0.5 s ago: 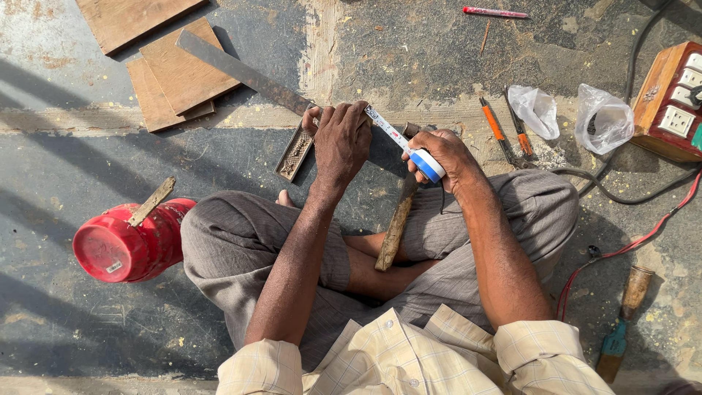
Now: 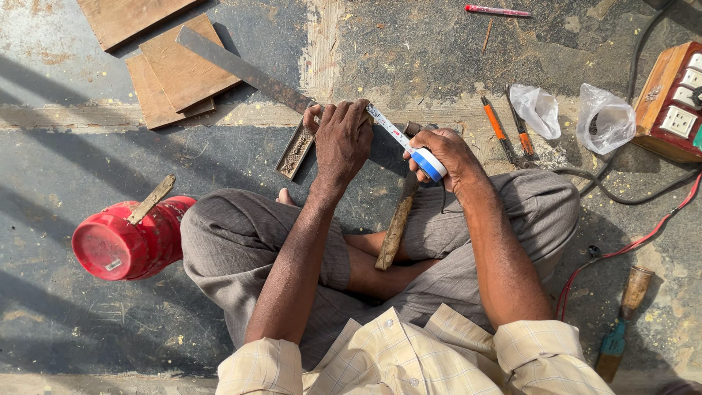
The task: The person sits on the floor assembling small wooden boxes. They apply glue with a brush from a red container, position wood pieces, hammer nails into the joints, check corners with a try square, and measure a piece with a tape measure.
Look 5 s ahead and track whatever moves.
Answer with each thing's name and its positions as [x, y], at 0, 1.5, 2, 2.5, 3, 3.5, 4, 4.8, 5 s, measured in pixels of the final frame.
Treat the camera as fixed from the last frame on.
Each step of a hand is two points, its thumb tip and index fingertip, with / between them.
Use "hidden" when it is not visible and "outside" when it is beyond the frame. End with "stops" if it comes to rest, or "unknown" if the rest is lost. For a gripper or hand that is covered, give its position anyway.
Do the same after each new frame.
blue and white tape measure: [428, 163] [430, 163] [429, 165] [429, 165] [429, 165] [430, 167] [435, 156] [445, 143] [435, 151]
L-shaped wooden box assembly: [361, 117] [362, 116] [361, 120] [361, 118] [361, 119] [363, 119] [364, 111] [249, 113] [247, 112]
left hand: [368, 122]/[366, 102] [370, 120]/[368, 101] [368, 123]/[365, 104] [369, 123]/[367, 104] [368, 123]/[367, 103] [370, 123]/[368, 105] [371, 115]/[361, 82] [249, 105]/[246, 94] [248, 105]/[234, 80]
right hand: [415, 138]/[411, 148] [418, 137]/[412, 147] [415, 140]/[411, 149] [417, 139]/[412, 150] [417, 139]/[413, 148] [417, 142]/[413, 152] [425, 127]/[419, 137] [441, 114]/[432, 121] [426, 128]/[419, 136]

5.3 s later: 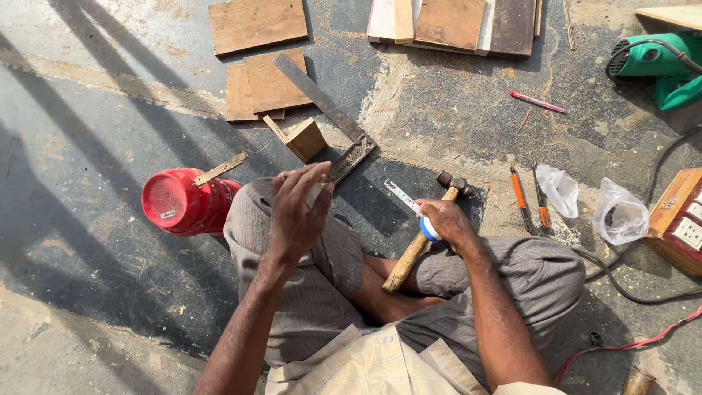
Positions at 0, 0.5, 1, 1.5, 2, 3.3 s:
blue and white tape measure: [429, 227] [638, 219] [610, 225] [585, 230] [593, 91] [453, 74]
wooden-handled hammer: [423, 234] [631, 284] hidden hidden hidden hidden
long pale wooden strip: [404, 20] [404, 20] [404, 20] [404, 20] [404, 20] outside
left hand: [326, 187]/[321, 167] [267, 317]/[257, 300] [421, 198]/[409, 165] [421, 159]/[418, 138] [329, 234]/[322, 217] [393, 74]/[383, 51]
right hand: [423, 204]/[417, 207] [639, 184]/[613, 197] [481, 171]/[493, 150] [510, 168]/[515, 161] [574, 65]/[582, 88] [435, 57]/[440, 71]

